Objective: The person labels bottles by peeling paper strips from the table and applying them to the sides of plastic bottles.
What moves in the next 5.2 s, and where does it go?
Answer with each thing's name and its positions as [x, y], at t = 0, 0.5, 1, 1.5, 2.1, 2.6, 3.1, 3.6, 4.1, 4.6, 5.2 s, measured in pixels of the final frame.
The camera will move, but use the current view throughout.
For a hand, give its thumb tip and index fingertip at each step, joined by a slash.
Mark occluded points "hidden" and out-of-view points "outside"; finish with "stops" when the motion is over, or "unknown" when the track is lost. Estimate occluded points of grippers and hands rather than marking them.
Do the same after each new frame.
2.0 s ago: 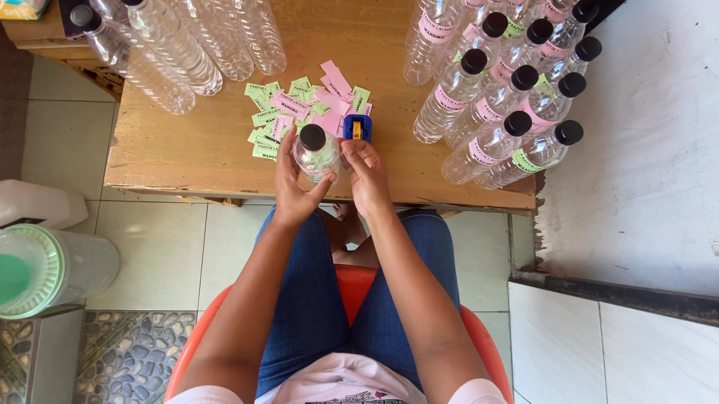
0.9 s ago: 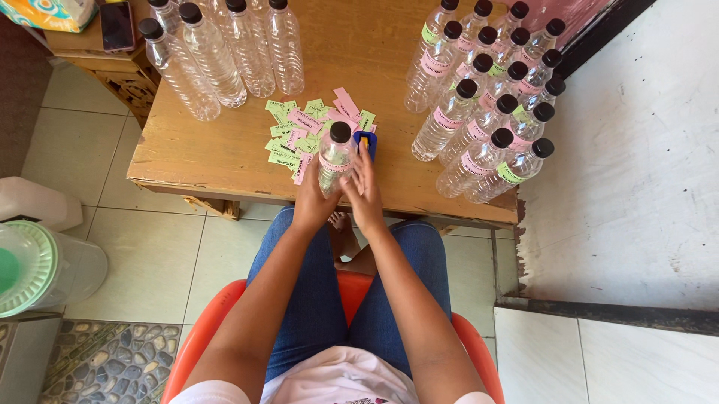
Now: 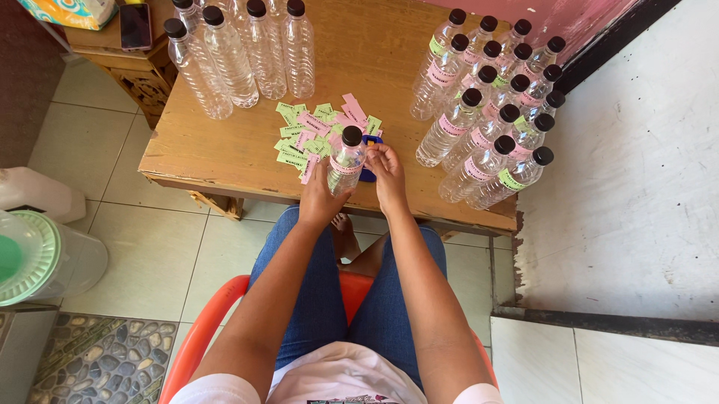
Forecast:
clear bottle with pink label: [346, 162] [346, 160] [345, 160] [345, 160] [344, 161] [345, 161] [388, 168] [439, 161] [447, 155] stops
left hand: [351, 193]/[331, 157] [352, 192]/[331, 157] [350, 192]/[330, 156] [351, 191]/[330, 156] [350, 192]/[330, 157] [351, 194]/[329, 157] [395, 202]/[370, 166] [423, 193]/[416, 159] [431, 187]/[423, 154] [429, 189]/[424, 151] [400, 197]/[406, 172]
right hand: [371, 150]/[370, 147] [381, 163]/[380, 162] [382, 156]/[380, 155] [370, 151]/[369, 150] [365, 147]/[370, 138] [361, 216]/[361, 205] [375, 222]/[402, 199] [420, 204]/[443, 183] [423, 202]/[449, 181] [422, 204]/[449, 180] [399, 203]/[407, 197]

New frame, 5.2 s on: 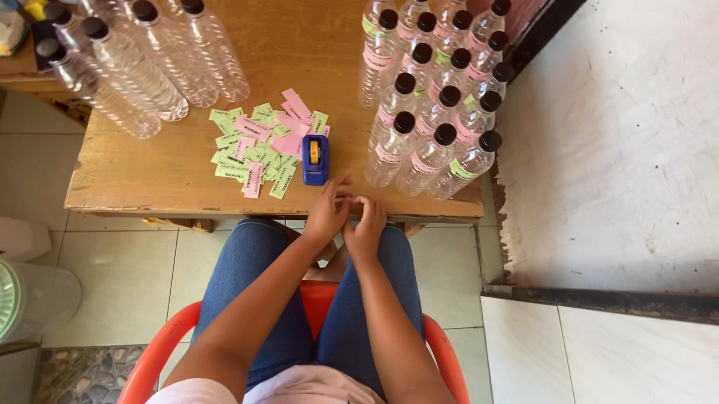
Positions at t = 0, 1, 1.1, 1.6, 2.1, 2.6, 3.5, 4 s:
strip of clear tape: hidden hidden hidden hidden [309, 173] [311, 178] [305, 194] [307, 199]
left hand: [349, 202]/[351, 174] [316, 181]/[296, 141] [317, 180]/[300, 142] stops
right hand: [348, 209]/[355, 202] [316, 160]/[313, 167] [313, 160]/[309, 165] [314, 162]/[314, 163] [311, 177]/[309, 180] [313, 189]/[312, 193] [309, 217]/[307, 219] [308, 222]/[304, 225]

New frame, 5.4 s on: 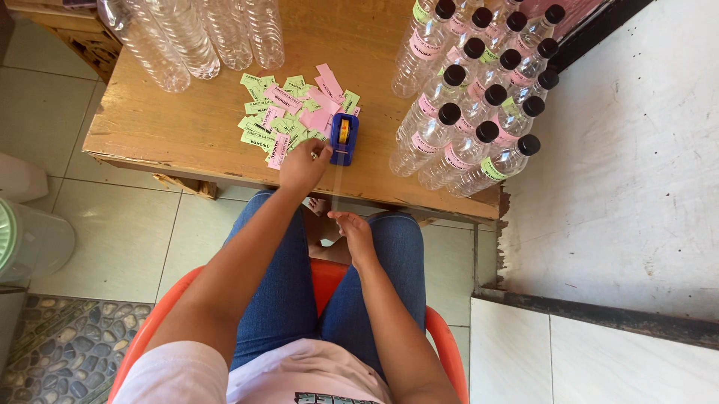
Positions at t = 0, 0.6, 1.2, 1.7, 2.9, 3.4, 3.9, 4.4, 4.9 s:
green paper label: hidden [307, 154] [307, 154] [307, 154] [307, 154] [305, 157] [317, 173] [323, 179] [318, 178]
strip of clear tape: [337, 187] [338, 183] [335, 189] [336, 187] [276, 177] [243, 161] [269, 178] [275, 182] [279, 186]
left hand: [331, 150]/[329, 151] [341, 158]/[341, 166] [342, 158]/[342, 166] [342, 160]/[342, 165] [279, 204]/[254, 144] [253, 192]/[224, 129] [270, 209]/[256, 147] [276, 211]/[264, 152] [279, 215]/[272, 155]
right hand: [338, 214]/[329, 213] [341, 209]/[335, 212] [331, 213]/[328, 219] [331, 214]/[327, 215] [301, 215]/[291, 207] [298, 181]/[298, 156] [310, 184]/[318, 177] [317, 189]/[325, 166] [307, 188]/[321, 153]

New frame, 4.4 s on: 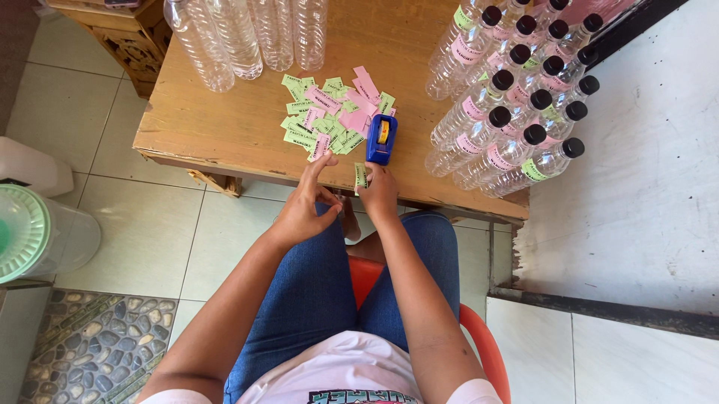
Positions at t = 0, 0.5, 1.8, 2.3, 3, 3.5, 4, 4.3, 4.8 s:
green paper label: [361, 178] [360, 178] [354, 194] [353, 197] [354, 199] [356, 204] [357, 191] [350, 187] [295, 149]
strip of clear tape: [337, 181] [341, 184] [353, 189] [353, 192] [354, 194] [356, 205] [357, 192] [350, 188] [292, 148]
left hand: [336, 209]/[330, 151] [338, 212]/[337, 154] [351, 224]/[353, 160] [351, 224]/[350, 161] [334, 223]/[355, 165] [328, 200]/[325, 151] [349, 199]/[341, 195] [339, 186]/[332, 186] [280, 148]/[280, 155]
right hand: [358, 188]/[365, 166] [353, 186]/[367, 153] [354, 211]/[357, 204] [354, 215]/[343, 201] [345, 207]/[343, 202] [348, 204]/[348, 193] [370, 189]/[372, 189] [368, 189]/[369, 188] [334, 132]/[336, 125]

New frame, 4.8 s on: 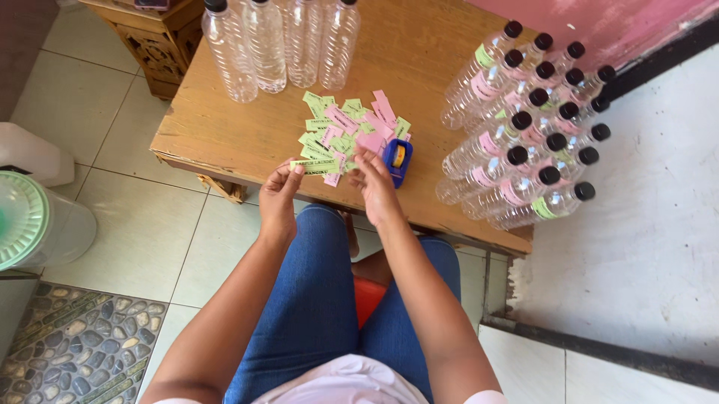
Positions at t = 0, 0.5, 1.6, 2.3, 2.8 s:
clear unlabeled bottle with black cap: [339, 44] [339, 44] [383, 158] stops
green paper label: [315, 167] [301, 160] [324, 174] [337, 183] [354, 197]
strip of clear tape: [315, 167] [301, 160] [324, 174] [337, 183] [354, 197]
left hand: [303, 167]/[301, 173] [293, 162]/[285, 166] [315, 173]/[306, 175] [327, 182]/[318, 182] [343, 193]/[338, 193]
right hand: [356, 155]/[357, 148] [331, 76]/[371, 46] [371, 178]/[400, 154] [364, 179]/[397, 156] [386, 225]/[412, 200]

